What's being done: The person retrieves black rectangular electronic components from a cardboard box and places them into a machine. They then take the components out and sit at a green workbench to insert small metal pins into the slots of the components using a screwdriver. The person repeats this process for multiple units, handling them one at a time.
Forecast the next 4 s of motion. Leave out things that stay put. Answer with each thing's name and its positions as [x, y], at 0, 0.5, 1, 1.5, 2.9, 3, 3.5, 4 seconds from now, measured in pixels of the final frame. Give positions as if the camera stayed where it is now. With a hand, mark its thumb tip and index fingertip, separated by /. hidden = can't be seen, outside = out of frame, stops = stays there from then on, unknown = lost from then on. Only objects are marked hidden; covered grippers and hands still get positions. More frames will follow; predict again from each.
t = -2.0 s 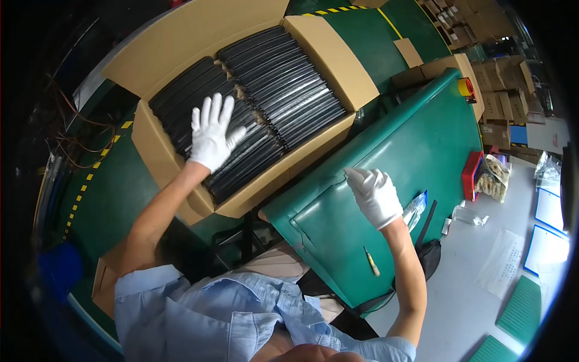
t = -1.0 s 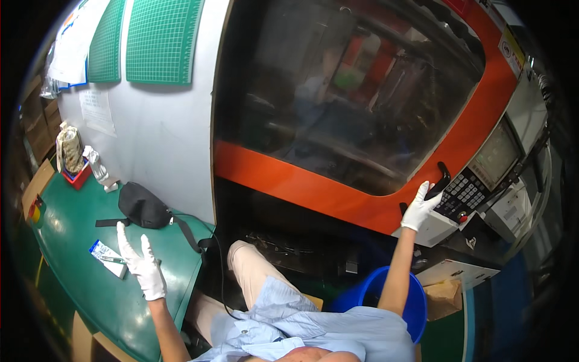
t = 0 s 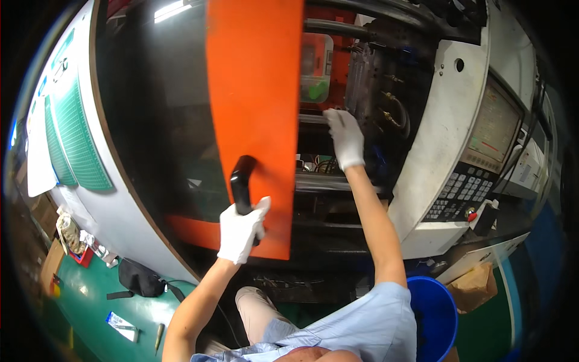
orange sliding machine door with window: [185, 122] [145, 116] [118, 124] [147, 163] [110, 144] [116, 140] [101, 158] [89, 203]
left hand: [268, 200]/[260, 216] [206, 203]/[200, 217] [183, 212]/[180, 223] [180, 204]/[178, 218] [177, 216]/[174, 229] [181, 213]/[177, 226] [183, 210]/[180, 220] [186, 206]/[183, 215]
right hand: [332, 115]/[329, 116] [294, 83]/[293, 87] [288, 62]/[289, 64] [318, 69]/[314, 69] [272, 57]/[281, 55] [276, 56]/[283, 53] [304, 52]/[306, 51] [279, 55]/[282, 56]

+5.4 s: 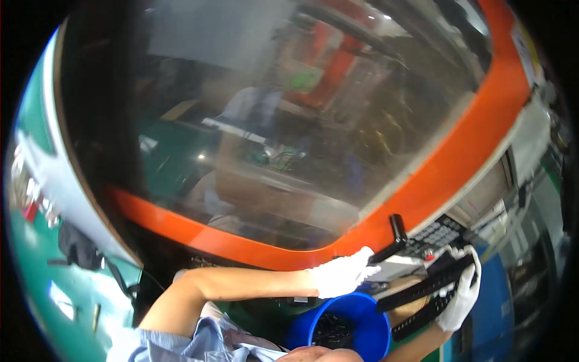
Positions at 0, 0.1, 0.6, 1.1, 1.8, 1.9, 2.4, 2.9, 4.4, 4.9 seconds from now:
orange sliding machine door with window: [294, 127] [289, 135] [171, 166] stops
long black plastic grille: [425, 285] [423, 290] [312, 302] outside outside outside outside outside [146, 361] outside
long black plastic grille: [425, 314] [421, 320] [339, 314] [197, 357] [109, 350] stops
clear and blue plastic package: [61, 300] [61, 300] [61, 300] [61, 300] [61, 300] [61, 300] [61, 297] [63, 297] [88, 315] [91, 305]
green utility knife: hidden [66, 300] [66, 300] [66, 300] [66, 300] [66, 297] [70, 281] [74, 265] stops
left hand: [370, 256]/[367, 272] [378, 269]/[363, 268] [305, 255]/[315, 256] unknown
right hand: [474, 264]/[470, 248] [472, 271]/[464, 255] [335, 283]/[349, 266] [82, 341]/[68, 328] [67, 313]/[65, 302] [69, 306]/[67, 294] [66, 303]/[64, 287] [77, 314]/[73, 306] [118, 345]/[102, 337] [111, 332]/[103, 313]

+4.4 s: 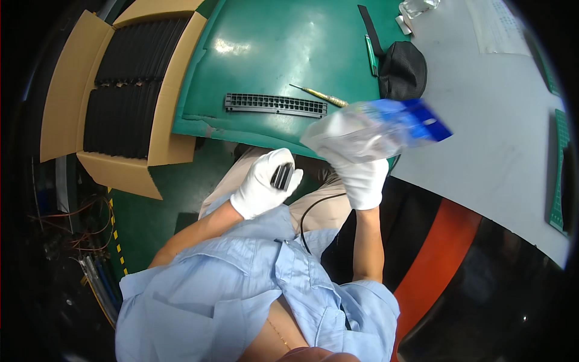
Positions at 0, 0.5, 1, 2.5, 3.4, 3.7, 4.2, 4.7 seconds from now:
long black plastic grille: [282, 176] [282, 188] [320, 67] [313, 93] [266, 150] [265, 163] [264, 177] [267, 178]
clear and blue plastic package: [378, 131] [385, 136] [344, 29] [324, 24] stops
yellow-handled metal scraper tool: [321, 96] [321, 96] [321, 96] [319, 92] [323, 184] [276, 223] [271, 210] [269, 218]
left hand: [299, 174]/[287, 170] [301, 189]/[292, 185] [324, 70]/[320, 52] [341, 99]/[321, 90] [295, 162]/[319, 124] [260, 137]/[275, 138] [275, 161]/[282, 170] [281, 161]/[279, 173]
right hand: [323, 164]/[335, 140] [343, 155]/[361, 137] [331, 46]/[344, 41] [318, 97]/[323, 90] [301, 177]/[304, 173] [268, 207]/[280, 187] [279, 213]/[278, 206] [283, 224]/[277, 217]

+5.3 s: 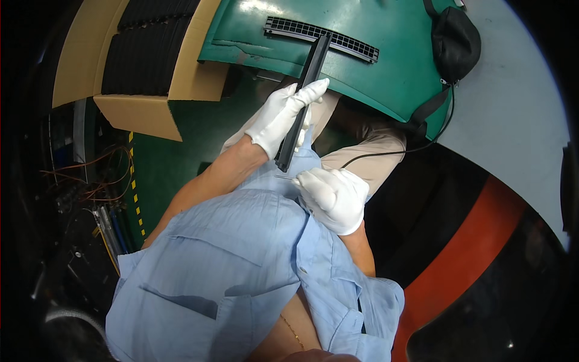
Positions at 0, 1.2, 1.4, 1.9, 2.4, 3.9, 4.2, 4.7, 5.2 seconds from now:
long black plastic grille: [303, 101] [322, 161] [324, 158] [342, 151] [332, 140] [396, 83] [304, 81] [314, 103] [319, 108]
yellow-handled metal scraper tool: [295, 180] [351, 138] [361, 125] [385, 126] [341, 130] hidden hidden [305, 158] [299, 165]
left hand: [320, 81]/[316, 104] [301, 151]/[305, 179] [299, 151]/[306, 177] [313, 144]/[316, 159] [305, 84]/[312, 143] [306, 23]/outside [315, 52]/[326, 64] [332, 73]/[338, 92] [306, 66]/[320, 106]
right hand: [306, 188]/[303, 176] [348, 143]/[361, 141] [361, 130]/[375, 129] [357, 116]/[359, 102] [347, 134]/[354, 125] [361, 150]/[374, 142] [304, 164]/[328, 135] [317, 165]/[315, 160] [310, 172]/[309, 167]

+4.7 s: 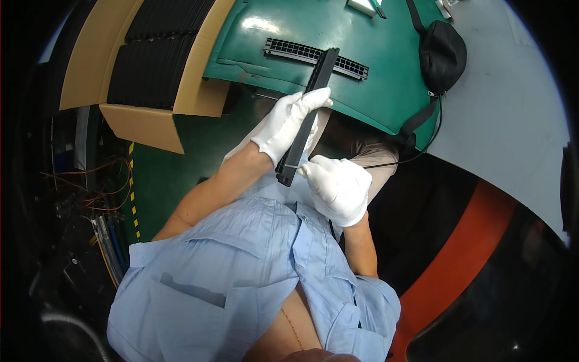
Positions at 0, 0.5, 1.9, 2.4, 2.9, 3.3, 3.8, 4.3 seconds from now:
long black plastic grille: [308, 118] [308, 122] [314, 141] [313, 149] [309, 154] [249, 82] [284, 13] [279, 23]
long black plastic grille: [317, 58] [317, 58] [317, 58] [317, 58] [317, 58] [315, 58] [361, 82] [339, 117]
yellow-handled metal scraper tool: [300, 168] [295, 175] [338, 144] [316, 178] [356, 123] [376, 96] [378, 120] [365, 134]
left hand: [324, 91]/[330, 108] [301, 86]/[314, 121] [308, 93]/[316, 145] [312, 104]/[312, 156] [301, 116]/[318, 157] [271, 104]/[260, 86] [302, 18]/outside [353, 89]/[358, 121]
right hand: [311, 175]/[309, 170] [305, 181]/[304, 176] [343, 145]/[347, 135] [325, 185]/[324, 178] [339, 140]/[346, 134] [326, 68]/[338, 57] [359, 112]/[366, 112] [372, 124]/[363, 95]

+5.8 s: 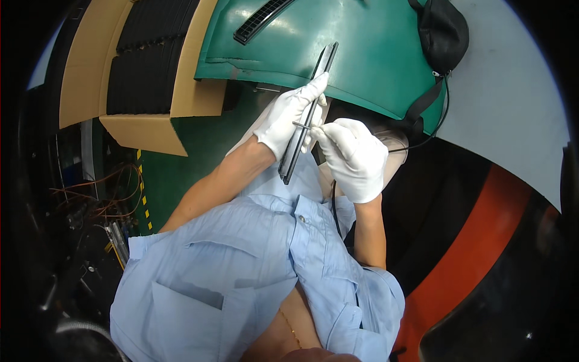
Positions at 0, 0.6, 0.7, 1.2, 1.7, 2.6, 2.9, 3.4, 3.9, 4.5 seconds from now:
long black plastic grille: [308, 113] [301, 109] [300, 110] [297, 107] [298, 106] [294, 139] [300, 158] [312, 160] [334, 134] [326, 148]
yellow-handled metal scraper tool: [312, 129] [296, 171] [294, 172] [297, 176] [294, 187] [299, 166] [317, 147] [350, 121] [374, 121] [329, 148]
left hand: [320, 75]/[323, 104] [316, 73]/[315, 98] [315, 74]/[313, 100] [311, 72]/[311, 98] [307, 67]/[319, 96] [287, 102]/[301, 136] [293, 126]/[301, 165] [296, 141]/[305, 171] [317, 109]/[320, 137] [306, 98]/[317, 151]
right hand: [324, 137]/[326, 130] [311, 179]/[308, 168] [312, 182]/[308, 171] [305, 179]/[312, 175] [300, 190]/[307, 185] [308, 170]/[314, 167] [324, 152]/[332, 153] [355, 128]/[366, 131] [337, 109]/[348, 89] [350, 163]/[344, 151]

